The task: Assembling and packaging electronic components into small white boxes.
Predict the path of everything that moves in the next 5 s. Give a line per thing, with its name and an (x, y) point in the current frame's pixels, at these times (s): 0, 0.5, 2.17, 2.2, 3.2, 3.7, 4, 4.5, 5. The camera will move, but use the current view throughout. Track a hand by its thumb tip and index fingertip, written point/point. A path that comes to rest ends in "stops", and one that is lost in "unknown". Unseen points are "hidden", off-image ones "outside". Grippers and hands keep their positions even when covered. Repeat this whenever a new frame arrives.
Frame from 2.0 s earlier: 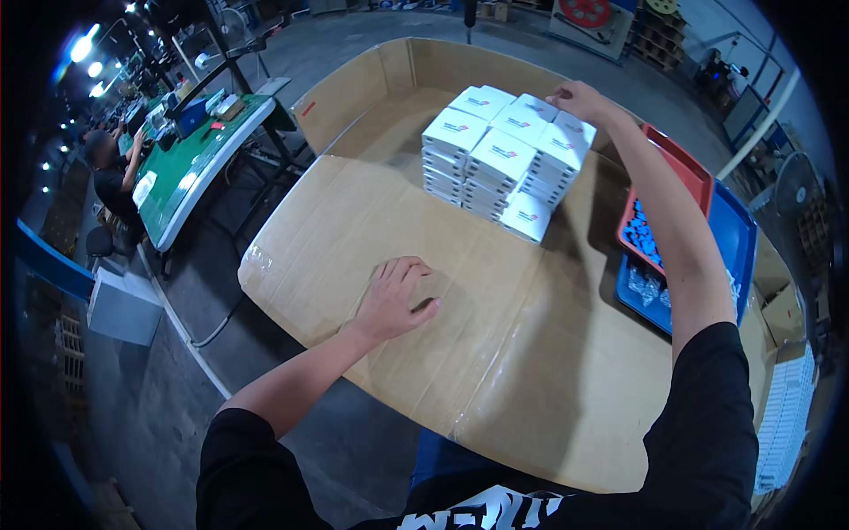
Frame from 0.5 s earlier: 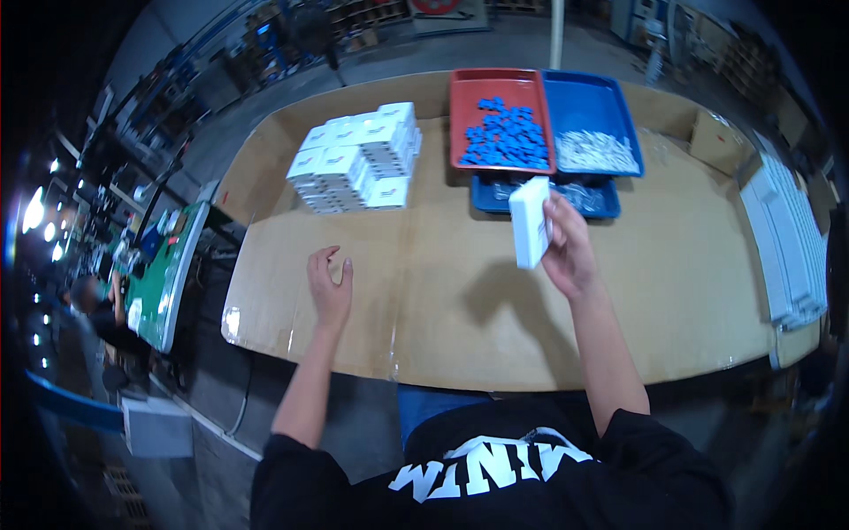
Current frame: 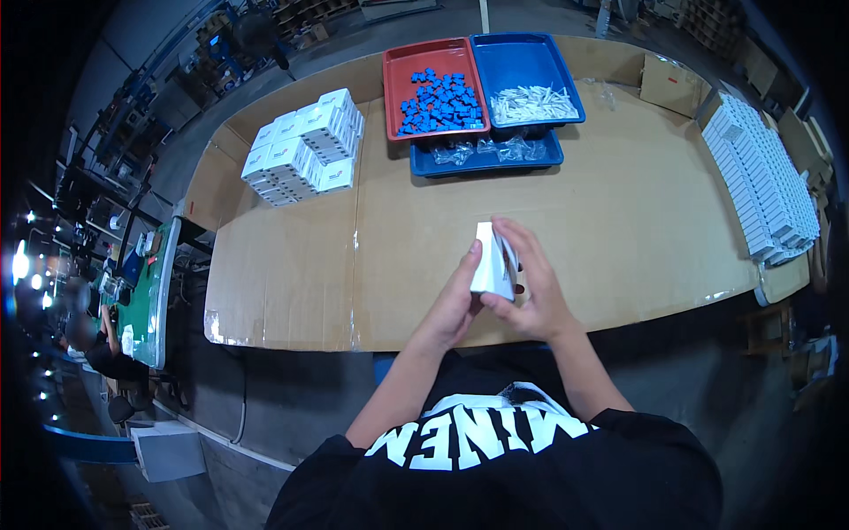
white plastic box base: (487, 262) (487, 285) (446, 261) (445, 260) (444, 265) (444, 275) (439, 284) (443, 272) (456, 290)
white square box lid: (501, 262) (495, 286) (453, 261) (452, 261) (451, 260) (450, 271) (446, 279) (453, 270) (469, 286)
left hand: (472, 246)/(502, 249) (477, 277)/(496, 273) (444, 259)/(439, 243) (442, 259)/(434, 241) (460, 284)/(430, 234) (451, 283)/(434, 244) (431, 299)/(433, 256) (442, 289)/(432, 246) (440, 267)/(481, 268)
right hand: (484, 296)/(498, 227) (492, 323)/(490, 261) (455, 282)/(454, 255) (453, 285)/(452, 256) (477, 264)/(468, 252) (448, 291)/(450, 259) (446, 303)/(446, 262) (459, 285)/(454, 260) (462, 323)/(462, 261)

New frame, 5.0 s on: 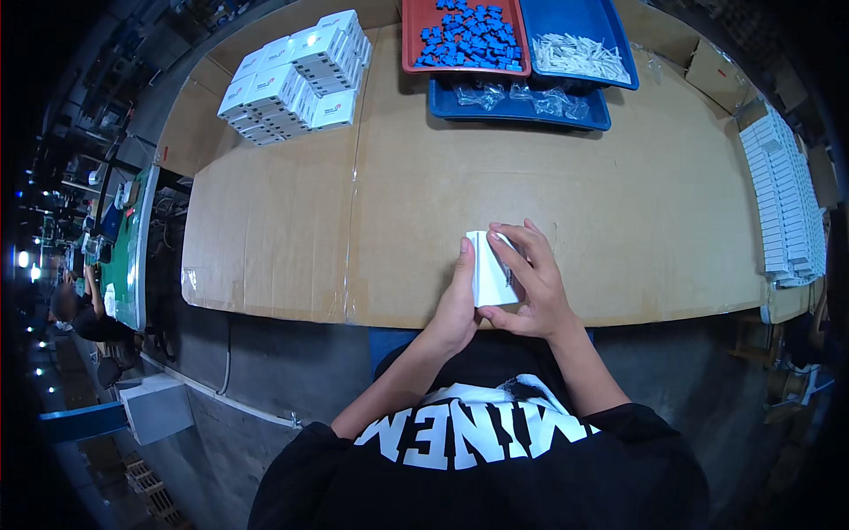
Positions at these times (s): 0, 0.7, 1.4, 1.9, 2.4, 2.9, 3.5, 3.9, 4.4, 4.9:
white plastic box base: (478, 269) (491, 274) (473, 253) (464, 246) (461, 256) (454, 254) (465, 247) (457, 244) (457, 248) (480, 251)
white square box lid: (495, 268) (503, 276) (485, 254) (476, 246) (474, 256) (464, 249) (479, 252) (471, 247) (474, 246) (491, 244)
left hand: (460, 239)/(507, 241) (478, 248)/(515, 253) (474, 247)/(463, 216) (466, 237)/(476, 233) (460, 249)/(477, 252) (443, 241)/(468, 245) (462, 243)/(458, 209) (448, 258)/(449, 208) (445, 261)/(451, 209) (492, 282)/(465, 205)
right hand: (482, 310)/(491, 237) (482, 317)/(501, 248) (510, 254)/(494, 220) (487, 278)/(484, 245) (486, 287)/(483, 258) (479, 285)/(475, 255) (472, 287)/(482, 231) (473, 286)/(475, 243) (481, 285)/(479, 244) (502, 247)/(480, 236)

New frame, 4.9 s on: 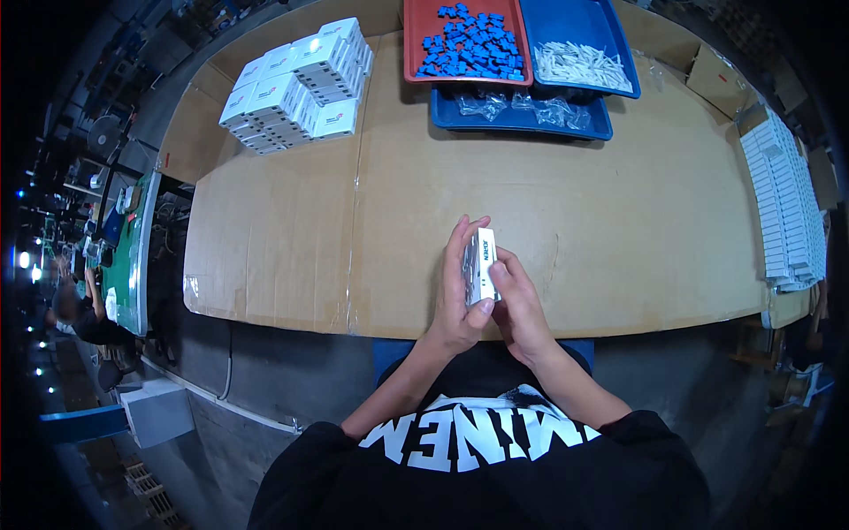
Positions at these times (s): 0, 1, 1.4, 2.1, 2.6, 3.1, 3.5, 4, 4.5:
white plastic box base: (482, 265) (462, 263) (474, 282) (489, 268) (451, 259) (461, 263) (462, 269) (457, 268) (496, 283)
white square box lid: (492, 258) (474, 262) (491, 281) (505, 268) (466, 259) (474, 264) (475, 270) (469, 264) (507, 280)
left hand: (493, 297)/(467, 219) (473, 308)/(431, 227) (451, 253)/(499, 253) (467, 251)/(512, 252) (449, 253)/(456, 236) (466, 257)/(456, 238) (466, 266)/(473, 253) (459, 265)/(465, 245) (518, 315)/(451, 234)
right hand: (503, 261)/(481, 250) (491, 276)/(482, 244) (477, 322)/(479, 259) (510, 293)/(503, 243) (480, 297)/(475, 258) (485, 294)/(482, 264) (487, 300)/(483, 272) (488, 299)/(479, 268) (500, 295)/(498, 266)

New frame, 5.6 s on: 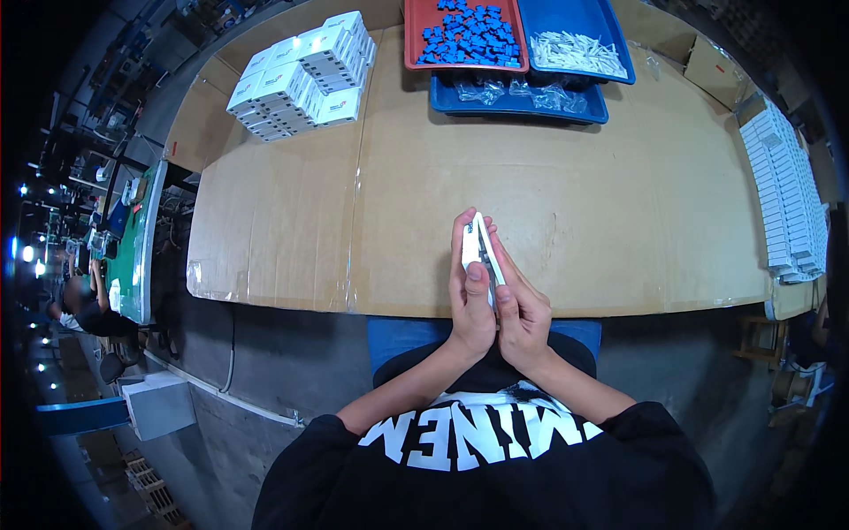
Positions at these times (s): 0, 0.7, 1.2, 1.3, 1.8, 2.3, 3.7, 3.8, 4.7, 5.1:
white plastic box base: (472, 252) (469, 260) (451, 260) (450, 260) (451, 239) (466, 258) (449, 240) (453, 241) (466, 240) (457, 232)
white square box lid: (490, 250) (480, 255) (462, 255) (461, 257) (463, 236) (481, 260) (462, 241) (466, 242) (477, 239) (470, 237)
left hand: (469, 268)/(468, 213) (486, 293)/(448, 214) (452, 280)/(443, 224) (446, 283)/(443, 226) (461, 274)/(425, 203) (446, 230)/(492, 228) (452, 234)/(445, 223) (456, 236)/(445, 223) (483, 276)/(437, 194) (458, 237)/(451, 201)
right hand: (495, 286)/(494, 245) (477, 269)/(476, 239) (460, 275)/(458, 237) (459, 275)/(458, 235) (478, 251)/(470, 226) (464, 292)/(471, 222) (473, 271)/(466, 229) (475, 269)/(469, 230) (487, 237)/(477, 230) (468, 263)/(470, 223)

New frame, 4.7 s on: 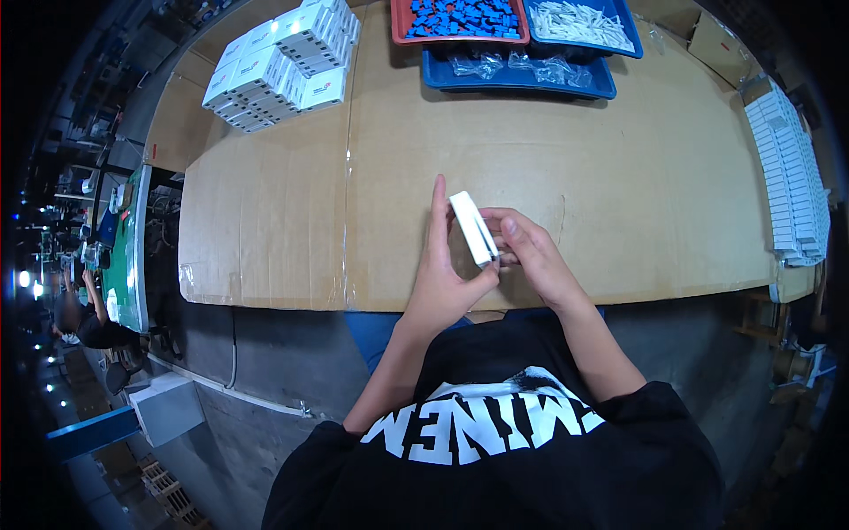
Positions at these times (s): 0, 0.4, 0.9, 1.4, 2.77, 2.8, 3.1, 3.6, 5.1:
white plastic box base: (471, 229) (461, 222) (460, 226) (456, 236) (458, 233) (456, 232) (466, 261) (479, 264) (468, 187)
white square box lid: (483, 228) (475, 227) (472, 228) (467, 236) (468, 232) (465, 228) (475, 263) (492, 267) (541, 191)
left hand: (490, 268)/(437, 181) (463, 229)/(452, 187) (453, 235)/(455, 193) (448, 237)/(433, 191) (455, 270)/(440, 204) (463, 266)/(441, 200) (435, 225)/(486, 220) (452, 230)/(501, 232) (490, 242)/(487, 203)
right hand: (494, 226)/(481, 217) (474, 257)/(474, 212) (475, 259)/(474, 214) (488, 233)/(464, 209) (465, 250)/(459, 216) (466, 249)/(462, 214) (468, 302)/(461, 227) (477, 302)/(473, 238) (522, 95)/(531, 84)

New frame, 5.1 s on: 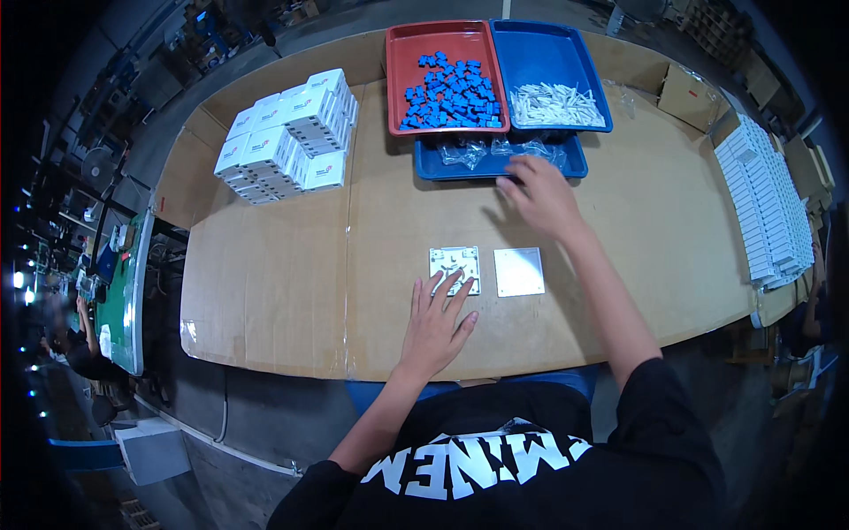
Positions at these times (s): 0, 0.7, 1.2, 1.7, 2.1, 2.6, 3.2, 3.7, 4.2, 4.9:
small clear bag of screws: hidden (503, 223) (482, 309) (476, 314) (463, 323) (471, 328) (488, 352) (479, 327) stops
left hand: (475, 319)/(471, 284) (459, 308)/(448, 281) (468, 301)/(473, 299) (470, 308)/(455, 289) (486, 324)/(473, 299) (495, 323)/(498, 314) (493, 331)/(508, 338) (464, 302)/(497, 316) stops
right hand: (502, 184)/(510, 171) (520, 224)/(514, 217) (504, 308)/(494, 301) (496, 317)/(490, 312) (495, 313)/(480, 317) (511, 308)/(481, 312) (490, 343)/(488, 348) (557, 129)/(550, 125) (541, 98)/(540, 95) (547, 62)/(541, 64)

